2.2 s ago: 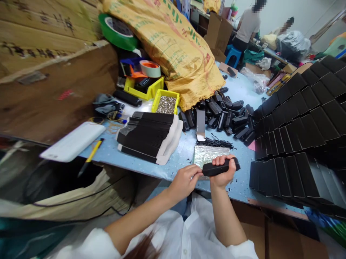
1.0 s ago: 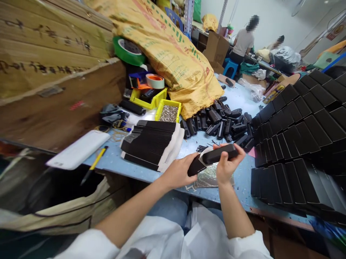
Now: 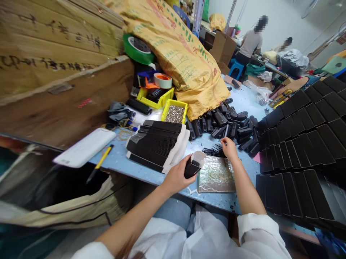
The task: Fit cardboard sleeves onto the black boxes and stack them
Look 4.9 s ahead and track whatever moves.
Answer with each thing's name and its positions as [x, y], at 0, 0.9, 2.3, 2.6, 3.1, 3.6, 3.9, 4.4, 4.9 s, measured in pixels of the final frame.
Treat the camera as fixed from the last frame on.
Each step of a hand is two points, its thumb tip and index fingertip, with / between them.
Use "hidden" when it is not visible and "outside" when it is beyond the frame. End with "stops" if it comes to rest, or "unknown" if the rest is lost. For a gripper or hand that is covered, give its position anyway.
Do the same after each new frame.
black cardboard sleeve box: [194, 165] [194, 170] [319, 197] hidden hidden hidden hidden hidden hidden
black oblong plastic case: hidden hidden hidden hidden hidden [196, 126] [214, 143] [233, 172] [230, 172]
black cardboard sleeve box: hidden hidden hidden [148, 162] [147, 169] [154, 171] stops
right hand: [220, 142]/[219, 142] [205, 161]/[202, 156] [300, 213]/[316, 203] [192, 192]/[187, 182] [200, 185]/[196, 181] [197, 134]/[196, 126] [212, 151]/[216, 138] [233, 168]/[233, 164] [239, 164]/[235, 164]

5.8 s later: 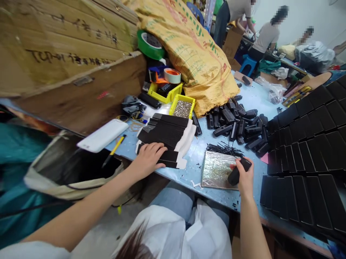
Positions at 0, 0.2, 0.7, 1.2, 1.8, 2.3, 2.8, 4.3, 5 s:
black oblong plastic case: [239, 172] [234, 169] [236, 174] [236, 174] [234, 181] hidden hidden hidden hidden
black cardboard sleeve box: [163, 159] [168, 157] [191, 177] [200, 179] [197, 155] [202, 166] [199, 162] [201, 166] [316, 195]
left hand: [165, 160]/[166, 151] [172, 164]/[172, 165] [192, 198]/[194, 164] [204, 188]/[202, 155] [191, 146]/[191, 145] [200, 177]/[199, 158] [200, 171]/[199, 152] [202, 175]/[202, 154] [178, 164]/[182, 144]
right hand: [236, 163]/[240, 160] [230, 166]/[239, 158] [200, 186]/[201, 186] [204, 179]/[199, 167] [237, 188]/[237, 177] [220, 146]/[216, 144] [212, 158]/[209, 156] [202, 165]/[199, 155] [302, 208]/[335, 194]

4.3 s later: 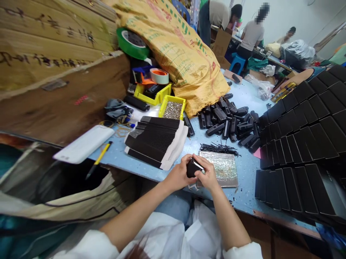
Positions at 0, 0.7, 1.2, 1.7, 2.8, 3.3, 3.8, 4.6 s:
black cardboard sleeve box: [194, 168] [293, 182] hidden hidden hidden hidden hidden hidden
black oblong plastic case: [226, 129] [226, 129] [226, 129] [225, 167] [223, 164] [218, 175] [231, 173] [232, 175]
black cardboard sleeve box: hidden hidden hidden hidden [145, 158] [145, 158] [147, 168] [188, 181]
left hand: [196, 177]/[194, 155] [170, 168]/[173, 147] [171, 116]/[171, 112] [176, 110]/[176, 112] [205, 169]/[195, 165] [168, 163]/[167, 157] [144, 172]/[149, 172] [195, 193]/[192, 162]
right hand: [194, 167]/[191, 157] [291, 199]/[317, 183] [221, 135]/[226, 129] [222, 169]/[226, 161] [235, 156]/[232, 158] [216, 171]/[220, 172] [222, 171]/[223, 163] [195, 178]/[189, 167]

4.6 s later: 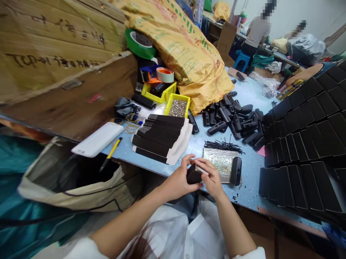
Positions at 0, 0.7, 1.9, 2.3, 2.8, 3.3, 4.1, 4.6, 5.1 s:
black oblong plastic case: [236, 170] [246, 178] hidden hidden hidden hidden hidden hidden hidden
black cardboard sleeve box: [194, 174] [199, 163] [197, 160] [200, 163] [202, 166] [203, 164] [214, 177] [332, 190] hidden
left hand: [200, 186]/[197, 157] [194, 154]/[196, 156] [200, 168]/[197, 149] [202, 171]/[202, 159] [203, 172]/[204, 160] [205, 170]/[201, 147] [210, 168]/[204, 148] [169, 146]/[164, 136] [181, 113]/[179, 114]
right hand: [200, 172]/[195, 162] [240, 180]/[248, 168] [220, 140]/[222, 132] [208, 155]/[206, 146] [207, 156]/[203, 151] [202, 164]/[198, 156] [205, 194]/[226, 166] [307, 174]/[319, 163] [237, 145]/[241, 139]

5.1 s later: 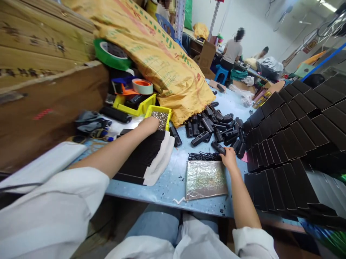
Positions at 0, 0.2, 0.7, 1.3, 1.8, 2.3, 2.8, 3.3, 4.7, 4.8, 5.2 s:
black oblong plastic case: [218, 148] [215, 166] [216, 177] [207, 178] [216, 181] [216, 182] [216, 182] [219, 182] hidden hidden hidden
black cardboard sleeve box: hidden hidden [125, 178] [125, 178] [124, 180] [167, 196] [178, 194] [177, 191] [183, 180] [182, 180] [183, 182]
left hand: [162, 126]/[160, 127] [159, 123]/[158, 124] [189, 180]/[189, 178] [186, 185]/[183, 179] [130, 184]/[130, 182] [170, 217]/[173, 181] [187, 201]/[181, 166] [172, 173]/[174, 170] [183, 190]/[183, 167] [182, 189]/[184, 167] [185, 191]/[183, 169]
right hand: [222, 154]/[225, 147] [218, 173]/[219, 164] [224, 172]/[224, 169] [219, 172]/[219, 172] [216, 169]/[223, 162] [175, 202]/[179, 202] [184, 191]/[177, 181] [220, 189]/[215, 182] [192, 176]/[189, 173] [191, 176]/[189, 175] [184, 184]/[183, 171]

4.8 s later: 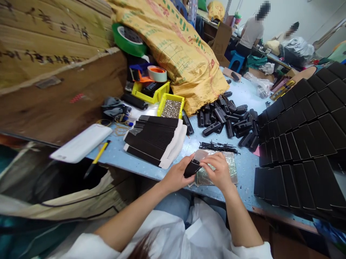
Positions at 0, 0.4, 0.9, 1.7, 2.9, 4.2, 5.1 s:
black cardboard sleeve box: [194, 165] [194, 168] [194, 166] [197, 171] [332, 191] hidden hidden
black oblong plastic case: hidden hidden hidden hidden hidden [226, 162] [235, 179]
left hand: [194, 174]/[196, 154] [196, 176]/[194, 156] [199, 175]/[197, 150] [203, 174]/[201, 151] [259, 204]/[267, 186] [202, 164]/[205, 163] unknown
right hand: [202, 163]/[201, 162] [196, 169]/[195, 158] [197, 167]/[195, 156] [203, 170]/[199, 160] outside [240, 157]/[233, 155] [242, 173]/[239, 171]

